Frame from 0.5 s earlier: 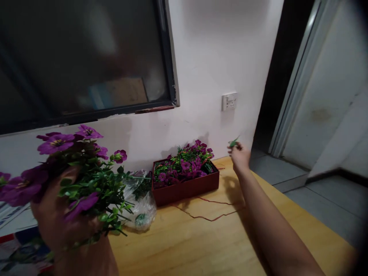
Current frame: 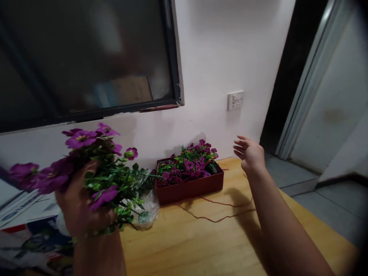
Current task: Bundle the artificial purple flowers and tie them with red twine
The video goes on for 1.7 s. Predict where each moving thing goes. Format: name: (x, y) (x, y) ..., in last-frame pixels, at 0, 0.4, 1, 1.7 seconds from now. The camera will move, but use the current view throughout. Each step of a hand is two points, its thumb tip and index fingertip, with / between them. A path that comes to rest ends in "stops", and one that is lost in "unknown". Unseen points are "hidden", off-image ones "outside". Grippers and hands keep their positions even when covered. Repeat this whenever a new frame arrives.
bunch of artificial purple flowers: hidden (125, 177) (155, 173) (190, 141)
right hand: (239, 143)/(237, 137) (183, 184)/(179, 158) (150, 216)/(153, 170) (184, 164)/(181, 164)

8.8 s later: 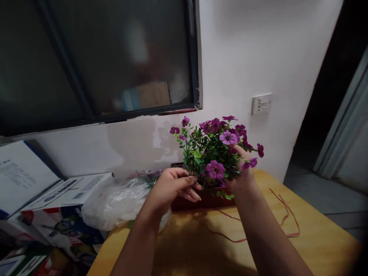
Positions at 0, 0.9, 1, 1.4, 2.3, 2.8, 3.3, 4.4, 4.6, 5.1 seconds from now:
bunch of artificial purple flowers: (214, 153) (215, 154) (215, 154) (215, 152) (215, 152) (212, 152) (211, 152) (198, 142) (192, 137) (205, 143)
left hand: (199, 176)/(196, 182) (203, 186)/(200, 189) (203, 185)/(200, 189) (199, 171)/(197, 182) (199, 169)/(196, 179) (199, 172)/(196, 182) (196, 174)/(198, 180) (195, 165)/(194, 172) (193, 163)/(192, 169) (213, 178)/(209, 181)
right hand: (230, 142)/(224, 143) (232, 143)/(224, 148) (229, 147)/(226, 149) (231, 145)/(226, 142) (231, 140)/(225, 141) (224, 146)/(221, 144) unknown

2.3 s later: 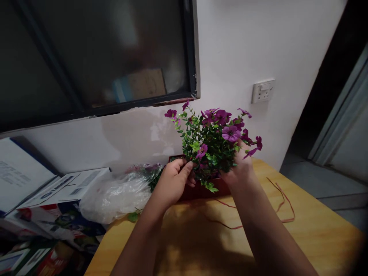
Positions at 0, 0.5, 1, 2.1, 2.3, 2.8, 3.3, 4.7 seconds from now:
bunch of artificial purple flowers: (213, 143) (210, 143) (209, 143) (194, 133) (188, 128) (201, 134) (179, 131) (64, 128)
left hand: (196, 161)/(193, 171) (196, 164)/(193, 175) (193, 167)/(195, 173) (191, 157)/(191, 164) (189, 156)/(189, 162) (211, 170)/(207, 173) unknown
right hand: (230, 130)/(223, 131) (222, 136)/(219, 135) unknown

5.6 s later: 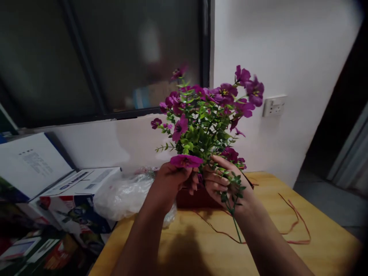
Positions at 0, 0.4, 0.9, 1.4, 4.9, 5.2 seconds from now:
bunch of artificial purple flowers: (204, 126) (207, 130) (204, 131) (205, 137) (212, 149) (227, 148)
left hand: (195, 167)/(194, 174) (203, 164)/(203, 172) (197, 160)/(195, 166) (207, 168)/(201, 178) unknown

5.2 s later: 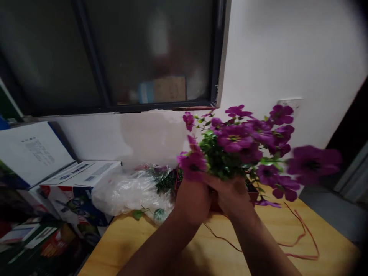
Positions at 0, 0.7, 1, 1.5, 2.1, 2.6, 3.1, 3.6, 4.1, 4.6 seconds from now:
bunch of artificial purple flowers: (236, 150) (242, 143) (235, 141) (244, 140) (243, 143) (241, 139) (251, 142) (260, 148) (258, 137) (239, 135)
left hand: (212, 180)/(222, 175) (217, 175)/(215, 180) (223, 184)/(210, 187) (211, 170)/(208, 178) (221, 186)/(206, 191) (224, 193)/(211, 197) (221, 179)/(212, 179) (206, 168)/(211, 172) (217, 178)/(213, 190) (222, 185)/(218, 180)

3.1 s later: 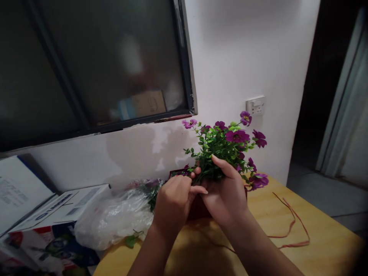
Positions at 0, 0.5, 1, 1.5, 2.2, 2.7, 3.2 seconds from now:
bunch of artificial purple flowers: (222, 147) (231, 151) (226, 142) (210, 142) (214, 145) (220, 146) (223, 146)
left hand: (203, 188)/(196, 189) (190, 178)/(195, 181) (198, 188)/(197, 201) (203, 195)/(200, 190) (191, 184)/(196, 183) (186, 180)/(194, 175) (192, 180)/(194, 177)
right hand: (212, 157)/(208, 163) (210, 160)/(207, 162) (216, 159)/(208, 161) (209, 161)/(200, 159) (206, 159)/(200, 158) (206, 159)/(205, 159) (207, 159)/(206, 159)

